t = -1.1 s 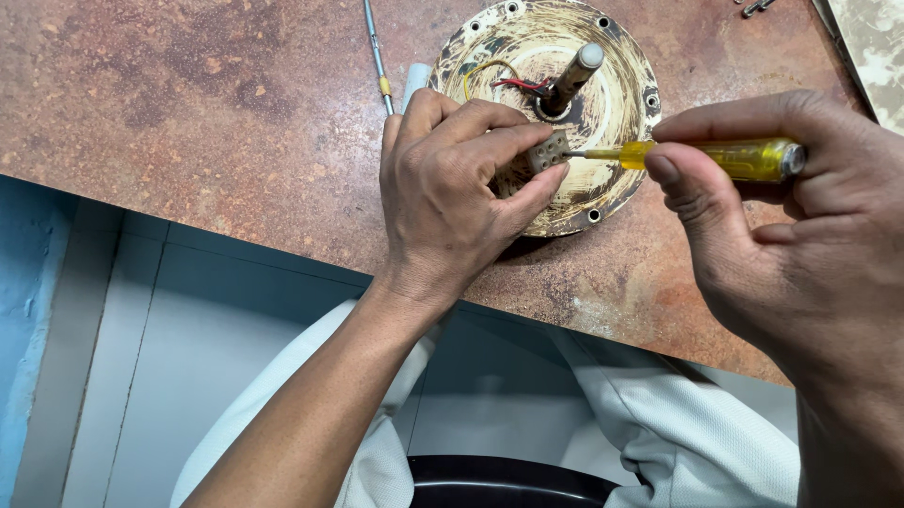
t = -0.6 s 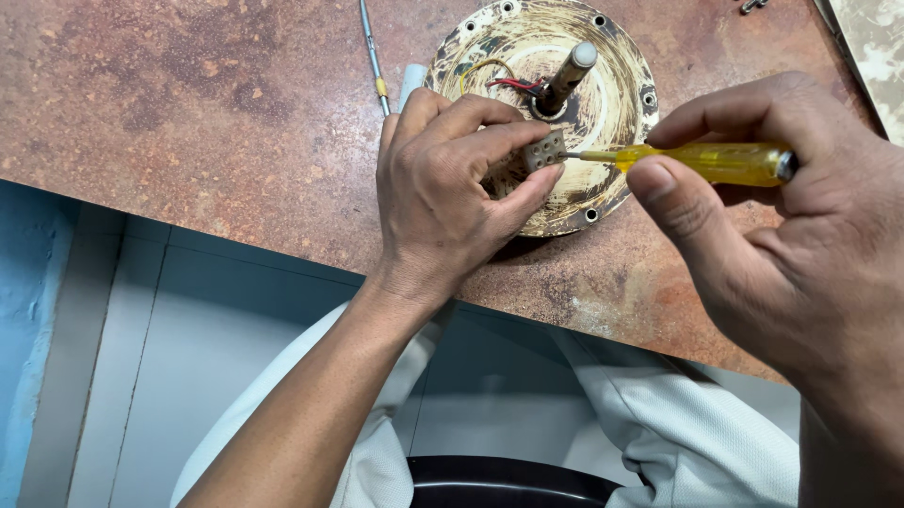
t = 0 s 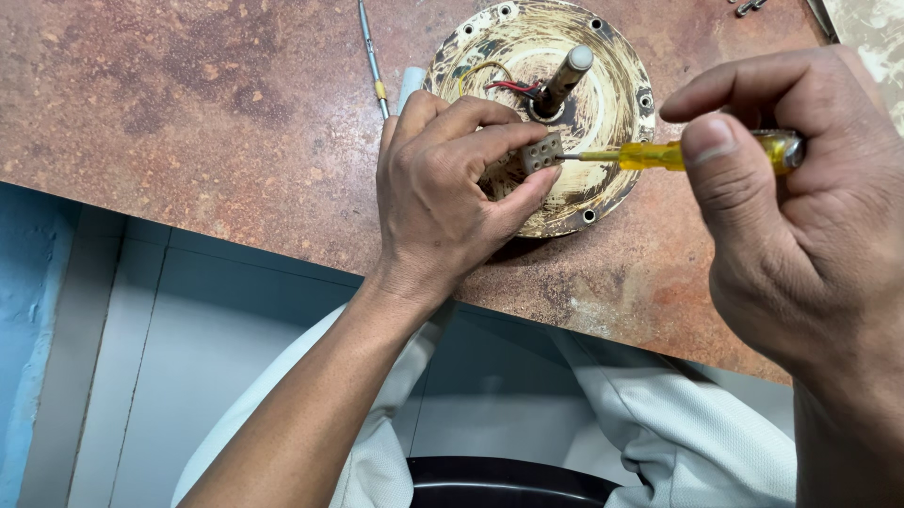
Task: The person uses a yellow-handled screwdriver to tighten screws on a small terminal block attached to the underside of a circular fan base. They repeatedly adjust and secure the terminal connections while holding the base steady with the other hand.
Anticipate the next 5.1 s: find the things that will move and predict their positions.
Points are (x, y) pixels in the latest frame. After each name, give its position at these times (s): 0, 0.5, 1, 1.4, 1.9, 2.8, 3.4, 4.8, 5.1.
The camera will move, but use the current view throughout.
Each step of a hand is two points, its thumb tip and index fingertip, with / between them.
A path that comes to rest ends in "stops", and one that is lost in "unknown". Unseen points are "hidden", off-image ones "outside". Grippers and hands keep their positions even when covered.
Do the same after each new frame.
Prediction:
yellow-handled screwdriver: (678, 155) (682, 110) (673, 112) (677, 117) (669, 128) (671, 128) (676, 119) stops
right hand: (697, 125)/(701, 105) (728, 108)/(749, 64) (734, 125)/(784, 78) (754, 140)/(798, 94) (730, 153)/(776, 116) (724, 130)/(794, 107) (751, 139)/(792, 101) (723, 125)/(786, 81) (720, 132)/(800, 96)

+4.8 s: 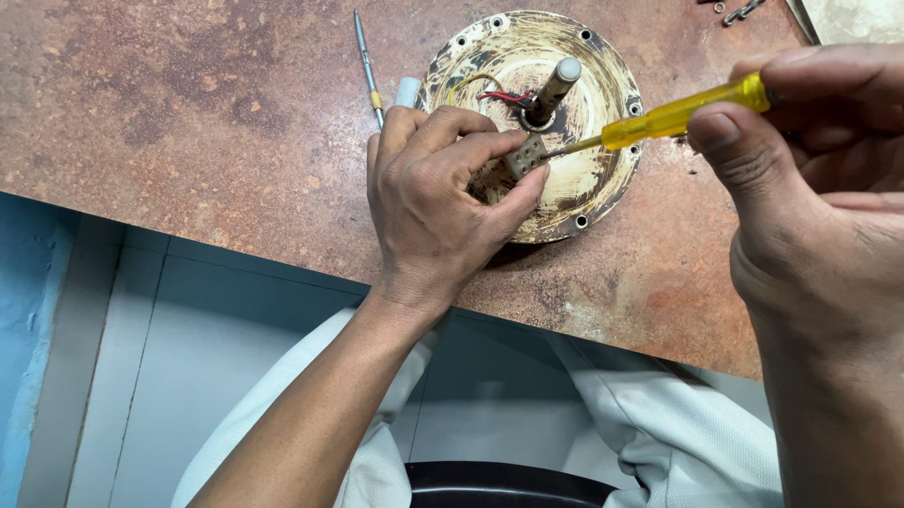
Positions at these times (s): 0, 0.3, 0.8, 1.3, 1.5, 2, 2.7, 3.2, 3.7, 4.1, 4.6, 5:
yellow-handled screwdriver: (661, 123) (658, 128) (665, 119) (658, 135) (653, 121) (658, 115) (654, 126) (652, 138) (658, 137) (647, 130) (662, 122) (623, 122)
right hand: (708, 132)/(768, 90) (705, 140)/(781, 105) (725, 120)/(787, 96) (702, 129)/(764, 111) (704, 123)/(759, 97) (729, 130)/(773, 108) (705, 149)/(767, 121) (697, 157)/(756, 132) (690, 149)/(766, 135) (695, 153)/(760, 110) (728, 147)/(778, 112) (654, 107)/(743, 93)

